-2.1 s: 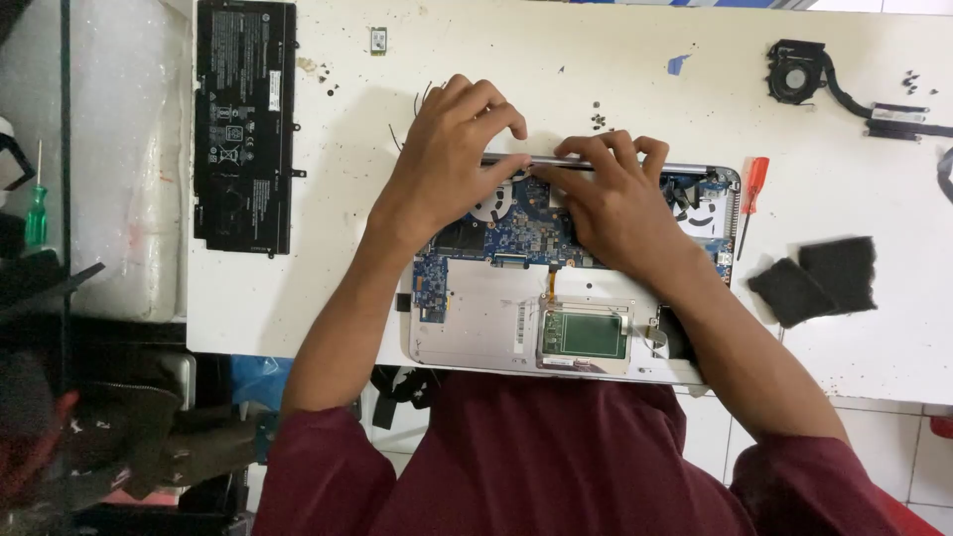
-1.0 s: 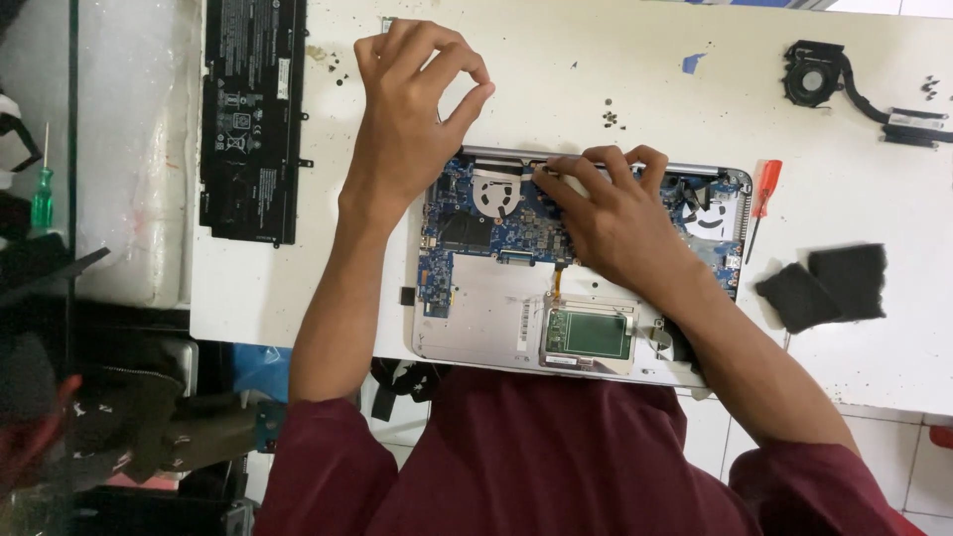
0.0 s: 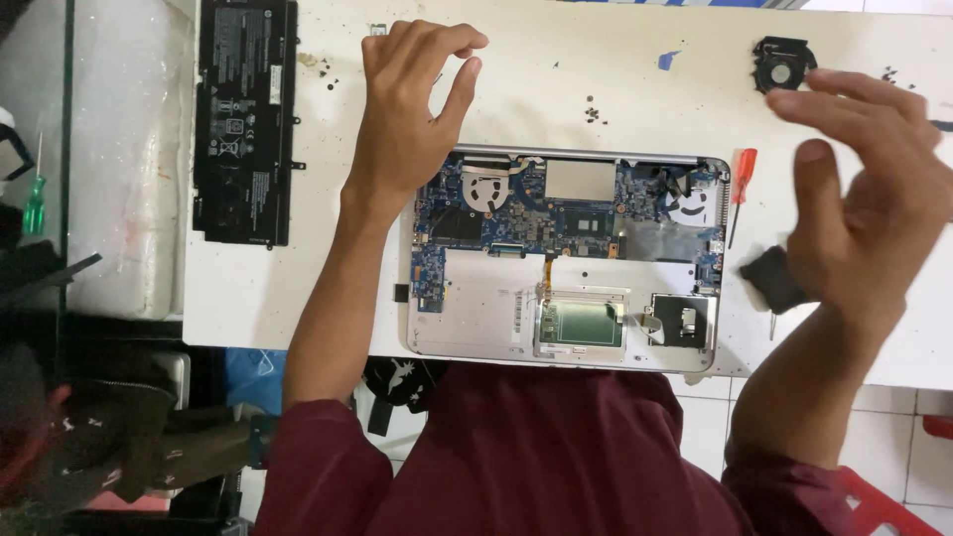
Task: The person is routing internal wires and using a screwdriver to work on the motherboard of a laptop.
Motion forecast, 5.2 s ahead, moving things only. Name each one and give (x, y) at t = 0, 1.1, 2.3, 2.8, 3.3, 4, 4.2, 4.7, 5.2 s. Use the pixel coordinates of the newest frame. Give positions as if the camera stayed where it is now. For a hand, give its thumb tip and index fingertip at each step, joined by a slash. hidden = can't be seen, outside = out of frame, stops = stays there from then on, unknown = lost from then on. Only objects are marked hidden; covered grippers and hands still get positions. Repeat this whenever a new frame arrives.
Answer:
red-handled screwdriver: (740, 186) (740, 186) (740, 186) (749, 178) (759, 160) (856, 123) (864, 121) (749, 155) (749, 155)
black foam pads: (773, 278) (773, 278) (773, 278) (773, 278) (773, 278) (773, 278) (773, 278) (773, 278) (826, 266)
left hand: (474, 62)/(485, 47) (589, 192)/(611, 186) (567, 184)/(602, 182) (543, 111)/(558, 96) (566, 133)/(574, 116) (603, 83)/(605, 100) (558, 94)/(585, 109) (565, 97)/(601, 93) (603, 100)/(613, 84)
right hand: (806, 129)/(783, 102) (825, 211)/(811, 196) (761, 187)/(780, 164) (752, 175)/(762, 148) (780, 152)/(779, 124) (896, 114)/(893, 99) (907, 108)/(904, 97) (797, 144)/(808, 114) (799, 292)/(842, 243)

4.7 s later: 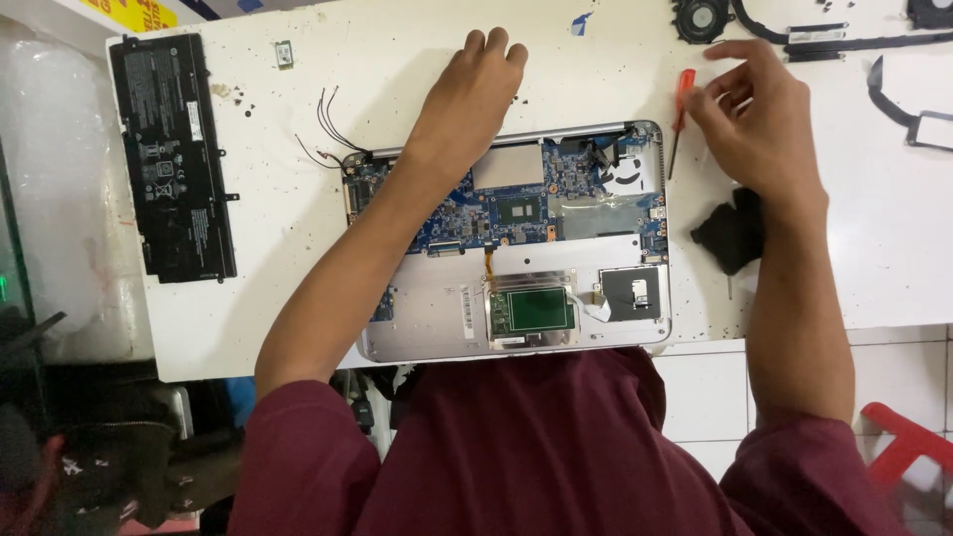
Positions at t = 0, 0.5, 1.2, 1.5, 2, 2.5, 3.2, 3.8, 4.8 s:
black foam pads: (731, 232) (751, 220) (768, 213) (769, 213) (769, 202) stops
thin black precision screwdriver: (730, 287) hidden hidden hidden (802, 254) (747, 255) (551, 196) (622, 225) (605, 235)
left hand: (467, 84)/(502, 74) (502, 82)/(508, 64) (507, 87)/(509, 89) (507, 93)/(509, 95) (469, 122)/(474, 124) (498, 171)/(498, 168) (526, 222)/(535, 213) (539, 243)/(542, 239) (534, 222)/(541, 223)
right hand: (699, 96)/(706, 63) (726, 251)/(762, 194) (790, 207)/(796, 221) (789, 205)/(797, 221) (797, 264)/(810, 252) (772, 270)/(775, 270) (544, 237)/(546, 182) (590, 229)/(627, 192) (605, 237)/(616, 228)

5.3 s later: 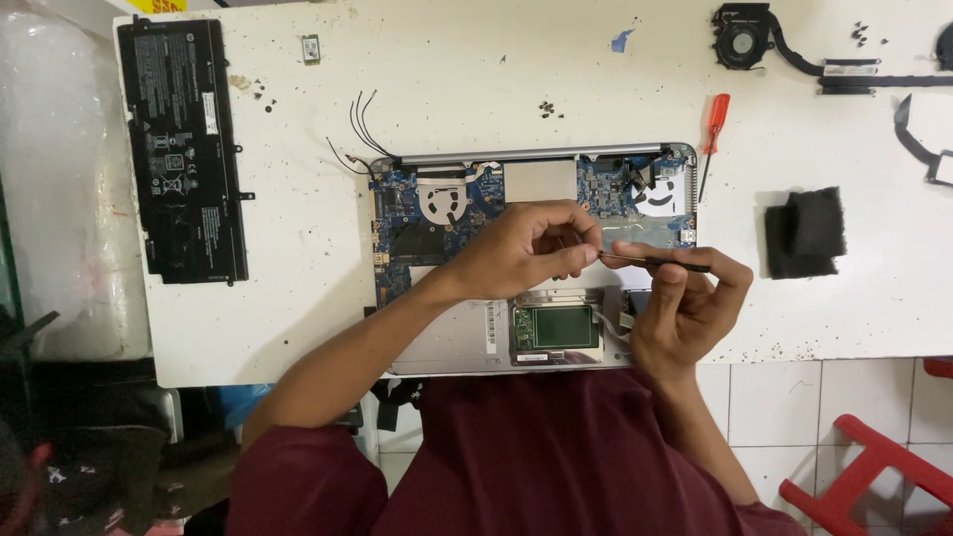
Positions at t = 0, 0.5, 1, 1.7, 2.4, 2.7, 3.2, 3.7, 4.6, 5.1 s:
thin black precision screwdriver: (658, 262) (645, 265) (632, 243) (638, 230) stops
tiny black screw: (600, 253) (602, 248) (597, 228) (600, 217) stops
left hand: (593, 254)/(599, 251) (596, 250)/(600, 243) (591, 227)/(593, 220) stops
right hand: (674, 271)/(677, 256) (660, 275)/(667, 264) (627, 239)/(630, 231) (644, 233)/(647, 225) (649, 233)/(654, 222) (645, 233)/(651, 228) (644, 237)/(647, 226) (645, 238)/(649, 233) (653, 235)/(651, 225) (641, 233)/(641, 226)

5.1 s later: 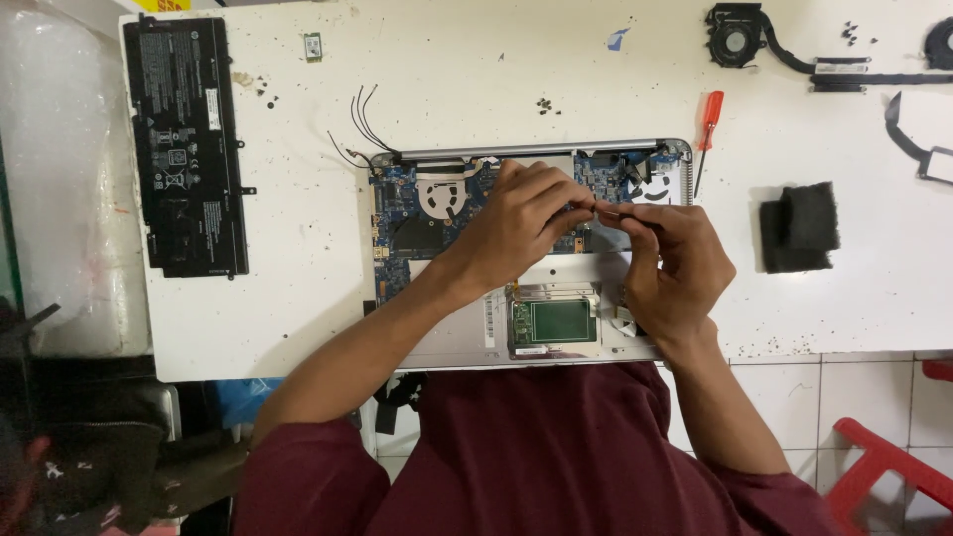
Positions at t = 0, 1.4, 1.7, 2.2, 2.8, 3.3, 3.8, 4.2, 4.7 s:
thin black precision screwdriver: (636, 219) (612, 198) (611, 194) (613, 196) (615, 196) (619, 192) (619, 192) (619, 200) (612, 194)
left hand: (594, 213)/(593, 205) (575, 194)/(581, 196) (581, 193)/(580, 194) (586, 194)/(576, 197) (584, 200)/(577, 197) (587, 200)/(581, 197) (586, 196)/(580, 193) stops
right hand: (638, 217)/(639, 210) (616, 188)/(601, 188) (613, 186)/(606, 183) (617, 191)/(617, 187) (616, 190)/(617, 185) (625, 185)/(622, 183) (623, 187)/(620, 181) (605, 196)/(613, 189) (620, 191)/(628, 184)

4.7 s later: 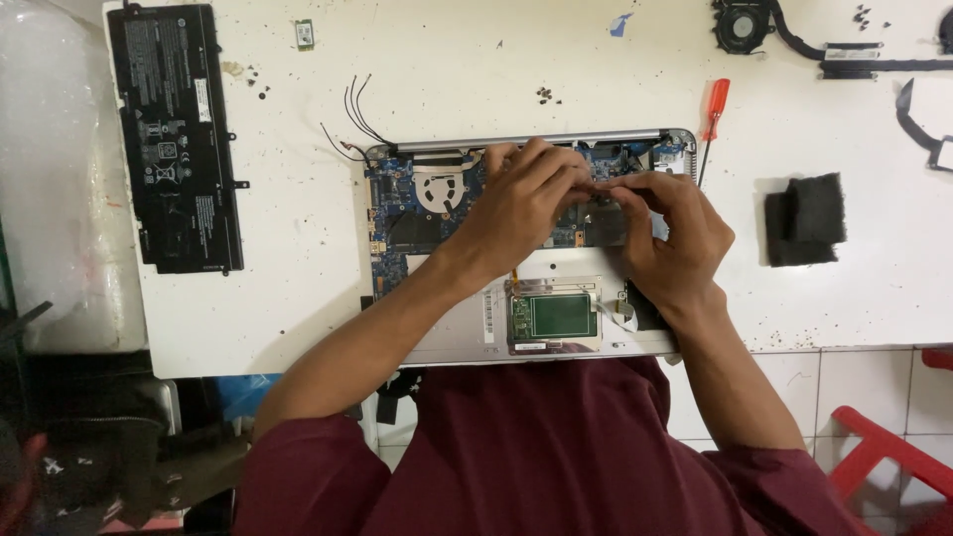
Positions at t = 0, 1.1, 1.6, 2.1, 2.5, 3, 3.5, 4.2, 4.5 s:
thin black precision screwdriver: (616, 189) (639, 182) (625, 192) (632, 190) (633, 193) (652, 194) stops
left hand: (586, 186)/(584, 183) (591, 211)/(584, 203) (590, 223)/(587, 223) (590, 203)/(594, 199) (595, 202)/(593, 200) (595, 179)/(602, 180) (593, 181)/(604, 178) stops
right hand: (624, 186)/(633, 179) (646, 174)/(652, 169) (635, 183)/(638, 176) (648, 181)/(650, 178) (650, 182)/(652, 179) (667, 201)/(677, 192) (666, 207)/(680, 201) (663, 207)/(677, 201) (658, 204)/(672, 199)

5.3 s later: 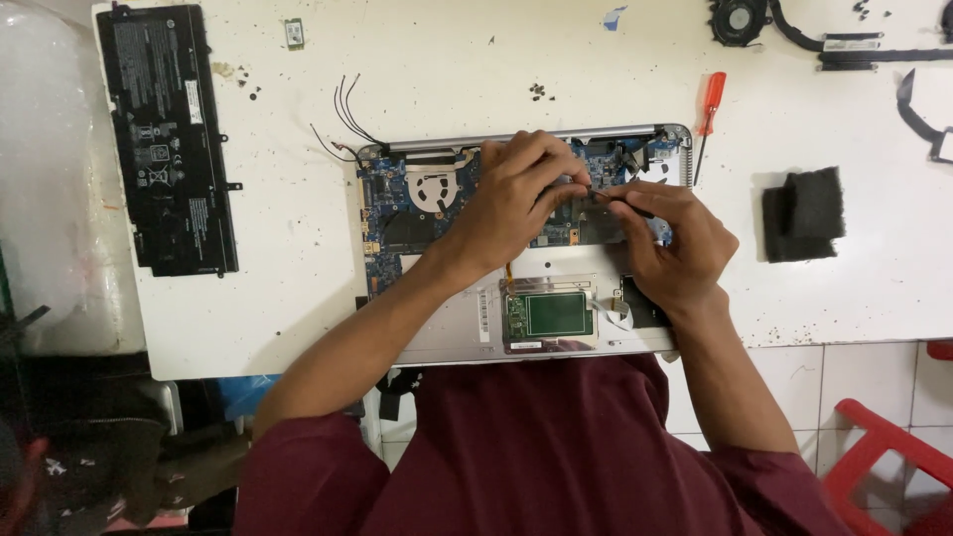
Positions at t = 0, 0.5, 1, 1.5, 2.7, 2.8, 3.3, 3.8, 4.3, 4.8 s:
thin black precision screwdriver: (630, 205) (614, 197) (615, 191) (617, 192) (594, 189) (591, 189) (574, 176) (605, 189) (608, 183) hidden
left hand: (590, 190)/(589, 181) (582, 185)/(577, 181) (580, 185)/(579, 185) (572, 187)/(572, 186) (562, 198)/(570, 195) (561, 196)/(571, 195) (567, 182)/(589, 157) (601, 191)/(599, 183) (611, 204)/(607, 186) (611, 194)/(608, 186)
right hand: (616, 200)/(633, 195) (600, 191)/(607, 185) (604, 191)/(614, 182) (603, 188)/(617, 181) (605, 186)/(588, 178) (592, 182)/(582, 182) (578, 179)/(589, 183) (590, 188)/(590, 183) (589, 184)/(594, 179) (592, 184)/(600, 184)

